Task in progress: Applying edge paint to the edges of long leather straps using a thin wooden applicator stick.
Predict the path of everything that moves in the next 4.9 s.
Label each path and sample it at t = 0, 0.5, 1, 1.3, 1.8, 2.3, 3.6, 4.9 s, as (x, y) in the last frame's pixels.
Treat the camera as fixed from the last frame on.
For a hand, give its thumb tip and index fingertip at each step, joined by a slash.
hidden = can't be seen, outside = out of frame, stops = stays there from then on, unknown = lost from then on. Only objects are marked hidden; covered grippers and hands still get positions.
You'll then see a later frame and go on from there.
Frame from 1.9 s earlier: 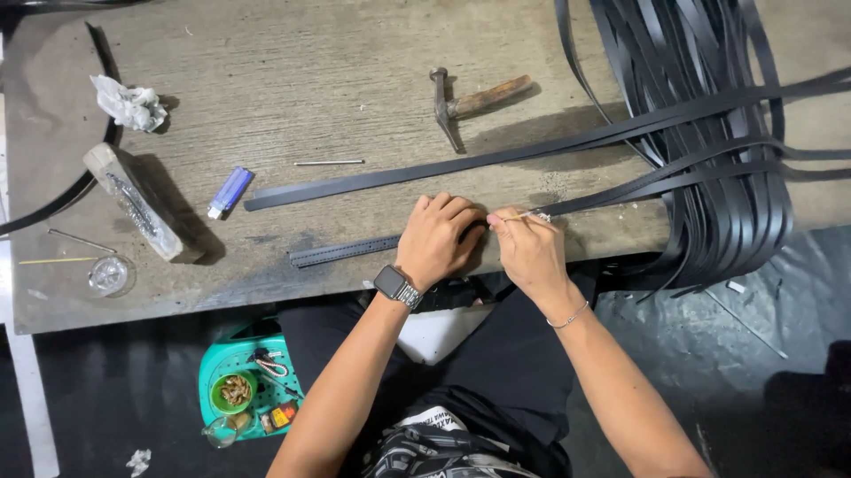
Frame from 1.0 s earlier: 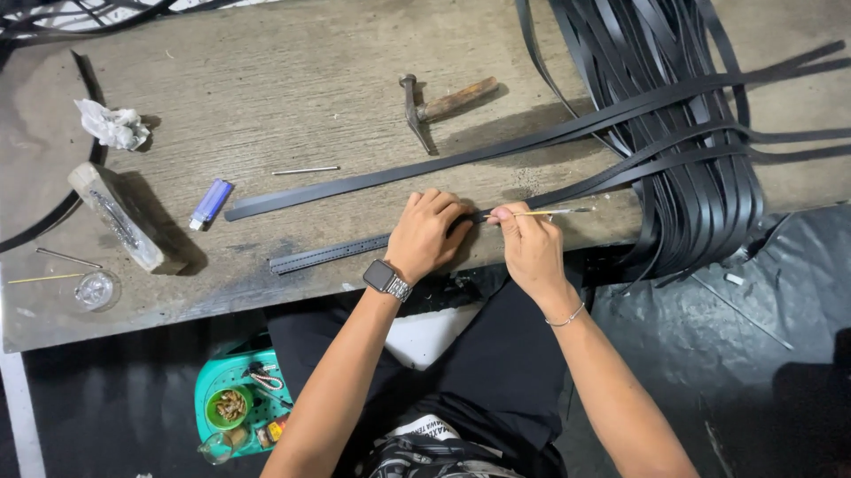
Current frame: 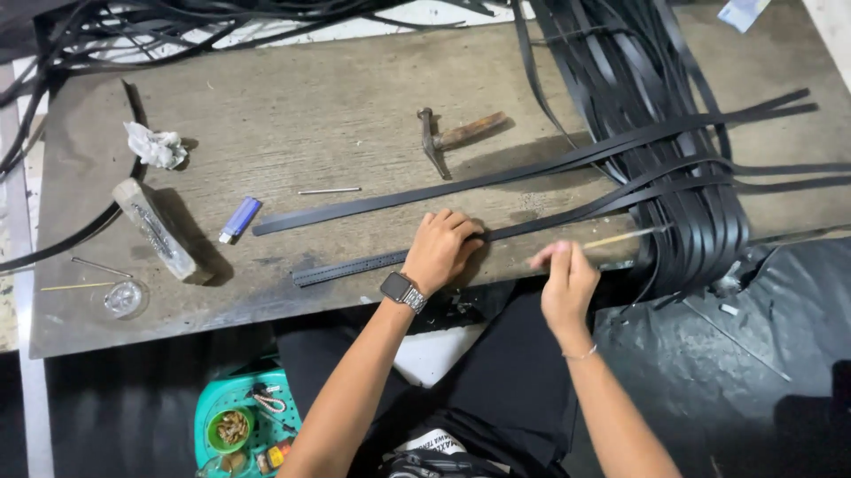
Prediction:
thin wooden applicator stick: (605, 242) (519, 231) (450, 200) (461, 203) stops
long plain black leather strap: (572, 219) (569, 219) (571, 219) (566, 236) (579, 244) (546, 173) (541, 181) (526, 171)
left hand: (479, 245)/(477, 235) (418, 227)/(419, 216) (368, 270)/(362, 262) (365, 278)/(364, 265) (333, 256)/(340, 249) (326, 207)/(325, 202) (541, 166)/(549, 149) (363, 251)/(365, 246)
right hand: (562, 242)/(540, 260) (534, 264)/(523, 269) (475, 211)/(469, 199) (454, 268)/(452, 249) (553, 232)/(555, 237) (550, 148)/(567, 152) (717, 91)/(731, 90) (531, 234)/(526, 222)

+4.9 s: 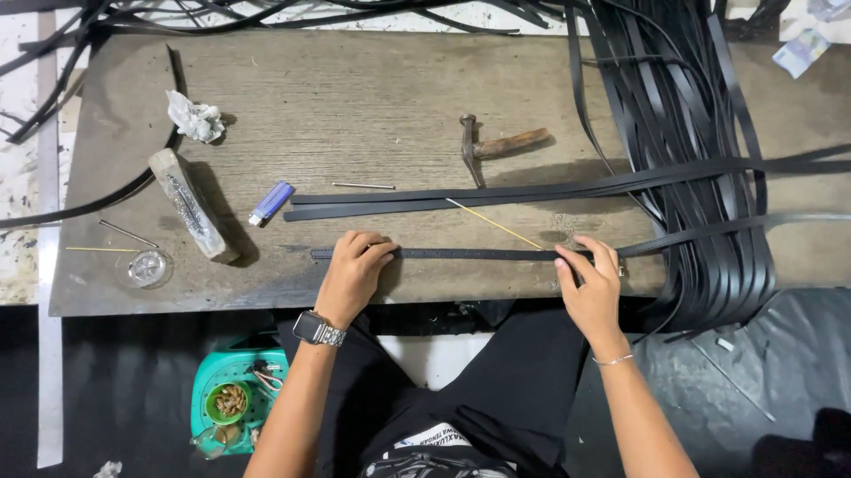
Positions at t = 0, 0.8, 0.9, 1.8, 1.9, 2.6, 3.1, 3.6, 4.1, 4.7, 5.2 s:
long black leather strap with punched holes: (598, 254) (593, 255) (595, 257) (567, 256) (570, 256) (604, 248) stops
long plain black leather strap: hidden hidden hidden hidden hidden hidden (623, 315) (650, 340) (663, 344) (651, 319) (655, 361)
left hand: (391, 253)/(394, 247) (400, 356)/(426, 320) outside/(479, 474) (373, 260)/(374, 246) (366, 262)/(367, 250) (438, 293)/(441, 282) (626, 327)/(624, 313) (663, 323)/(659, 335) (671, 352)/(654, 368) (659, 308)/(665, 310) (622, 395)/(632, 394)
right hand: (560, 257)/(557, 245) (527, 221)/(524, 221) (526, 223)/(525, 223) (535, 220)/(533, 215) (538, 235)/(536, 233) (612, 300)/(611, 292) (612, 319)/(619, 312) (646, 387)/(636, 374) (684, 365)/(652, 354) (634, 452)/(624, 459) (666, 388)/(659, 371)

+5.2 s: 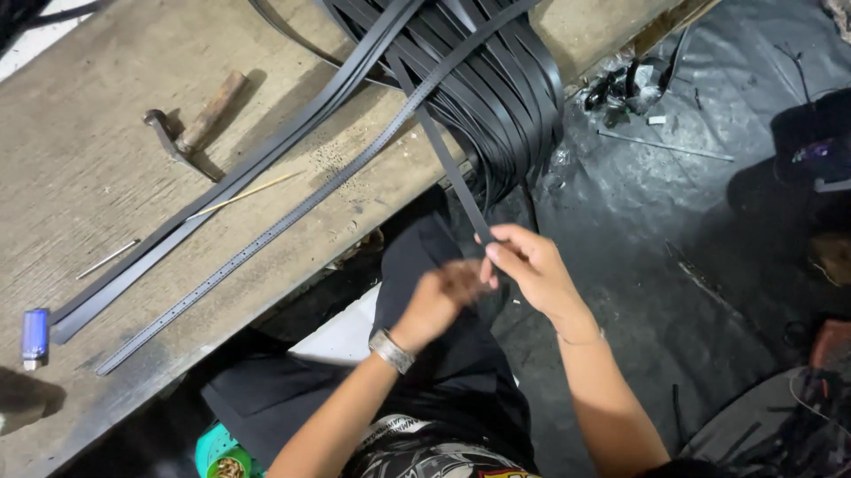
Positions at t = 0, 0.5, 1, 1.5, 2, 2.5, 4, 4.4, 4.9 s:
long black leather strap with punched holes: (368, 154) (368, 154) (368, 154) (368, 154) (368, 154) (368, 154) (325, 177) (319, 192) (329, 189)
long plain black leather strap: (479, 228) (482, 253) (305, 237) (381, 144) (343, 169) (336, 203) (281, 219) (281, 220) (294, 211)
left hand: (470, 279)/(485, 269) (470, 267)/(481, 288) (258, 258)/(268, 273) (384, 138)/(381, 181) (281, 199)/(259, 242) (218, 271)/(217, 280) (165, 355)/(148, 341) (167, 353)/(145, 338) (157, 333)/(146, 323)
right hand: (488, 254)/(483, 238) (498, 255)/(486, 244) (531, 51)/(520, 65) (423, 143)/(421, 96) (484, 80)/(482, 49) (385, 145)/(387, 98) (243, 249)/(237, 244) (237, 265)/(232, 257) (245, 264)/(238, 255)

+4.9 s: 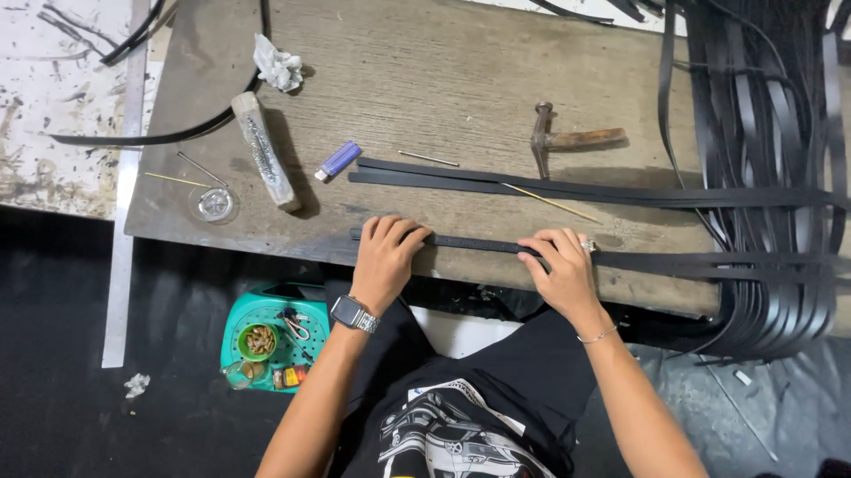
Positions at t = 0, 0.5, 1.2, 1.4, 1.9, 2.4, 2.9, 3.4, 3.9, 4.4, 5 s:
thin wooden applicator stick: (551, 202) (551, 202) (551, 202) (551, 202) (551, 202) (551, 202) (551, 202) (551, 202) (547, 205) (478, 235) (461, 217)
long black leather strap with punched holes: (618, 259) (618, 262) (605, 262) (604, 263) (623, 265) (636, 267) (630, 267) (619, 265) (619, 263) (600, 263) (589, 259)
long plain black leather strap: (618, 264) (616, 266) (592, 267) (591, 266) (617, 263) (638, 265) (634, 266) (615, 264) (609, 262) (582, 263) (568, 258)
left hand: (421, 241)/(427, 230) (413, 243)/(427, 235) (413, 243)/(418, 238) (414, 245)/(418, 241) (415, 244)/(424, 238) (416, 236)/(424, 230) (408, 229)/(420, 228) (401, 238)/(406, 230) stops
right hand: (519, 253)/(521, 243) (522, 252)/(525, 243) (517, 256)/(520, 247) (518, 255)/(519, 246) (554, 258)/(554, 252) (569, 259)/(568, 255) (582, 260)/(582, 256) (580, 261)/(578, 259) (563, 220)/(569, 214) (503, 268)/(495, 274) (422, 228)/(423, 241)

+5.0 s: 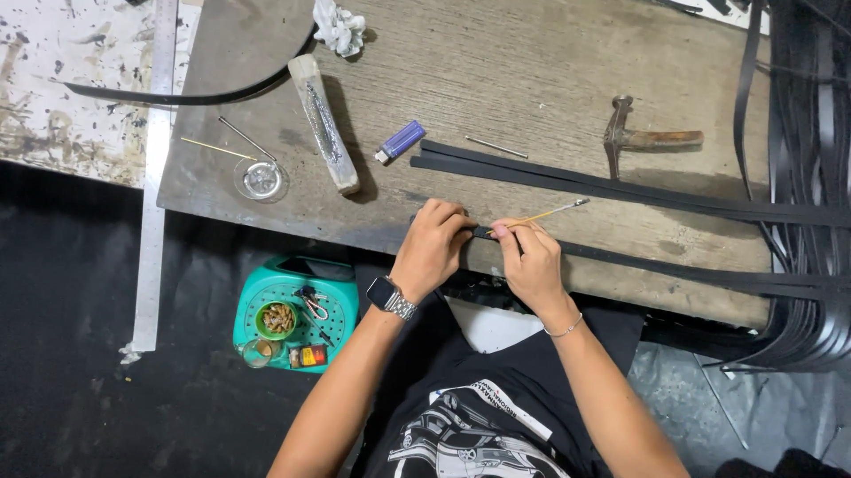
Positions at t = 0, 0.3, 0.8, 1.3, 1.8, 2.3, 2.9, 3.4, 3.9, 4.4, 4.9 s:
thin wooden applicator stick: (539, 216) (528, 220) (553, 234) (556, 227) (558, 230) (555, 227) (573, 239) (560, 243) (563, 232) (558, 230) (571, 224)
long black leather strap with punched holes: (658, 267) (657, 267) (660, 268) (668, 269) (667, 266) (666, 265) (665, 264) (670, 269) (670, 268) (671, 269) (663, 284)
long plain black leather strap: (658, 271) (657, 271) (660, 272) (667, 273) (666, 270) (666, 269) (665, 268) (669, 273) (669, 272) (671, 273) (663, 288)
left hand: (471, 230)/(473, 227) (472, 231)/(472, 229) (472, 235)/(474, 229) (496, 239)/(496, 230) (497, 238)/(497, 231) (497, 236)/(498, 230) (498, 237)/(499, 230) (507, 241)/(507, 229) (511, 240)/(512, 234) (511, 240)/(511, 234) (513, 249)/(508, 237)
right hand: (498, 225)/(496, 238) (493, 226)/(494, 238) (514, 231)/(512, 244) (514, 231)/(513, 241) (515, 231)/(513, 239) (514, 230)/(513, 237) (532, 233)/(526, 241) (530, 238)/(526, 243) (526, 234)/(526, 241) (522, 233)/(524, 245) (544, 244)/(539, 242)

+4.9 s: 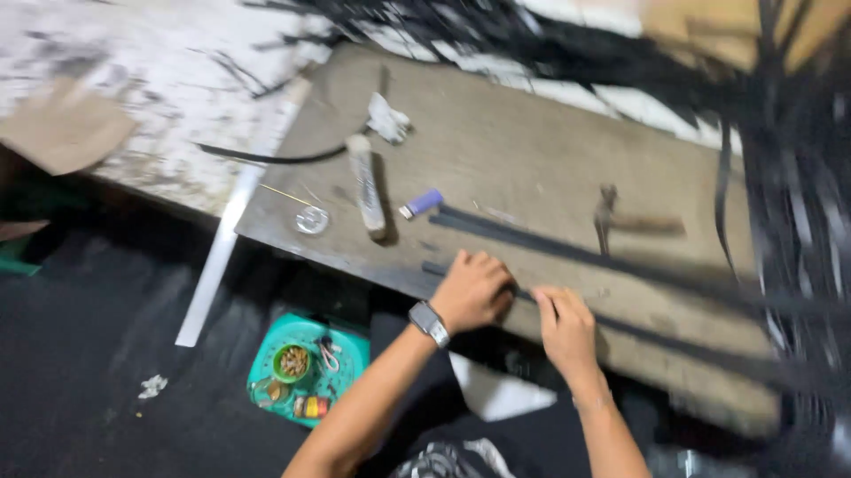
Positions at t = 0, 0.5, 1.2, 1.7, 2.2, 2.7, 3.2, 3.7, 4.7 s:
thin wooden applicator stick: (563, 281) (576, 281) (583, 278) (597, 274) (591, 279) (584, 286) (556, 292) (601, 285) (594, 289)
long black leather strap with punched holes: (645, 337) (617, 325) (620, 330) (610, 322) (635, 332) (647, 325) (648, 323) (664, 331) (668, 331)
long plain black leather strap: (645, 341) (615, 329) (620, 334) (610, 325) (634, 336) (647, 328) (648, 327) (664, 335) (667, 334)
left hand: (510, 296)/(505, 285) (520, 294)/(517, 284) (522, 297)/(521, 288) (523, 296)/(521, 288) (523, 296)/(519, 287) (523, 296)/(523, 287) (524, 293)/(526, 286) (527, 295)/(528, 287) (537, 298)/(540, 290)
right hand: (536, 292)/(533, 292) (543, 287)/(537, 288) (548, 285)/(544, 286) (553, 280)/(552, 286) (547, 284)/(543, 284) (540, 284)/(540, 291) (530, 288)/(531, 293) (558, 292)/(558, 299) (558, 289)/(558, 297)

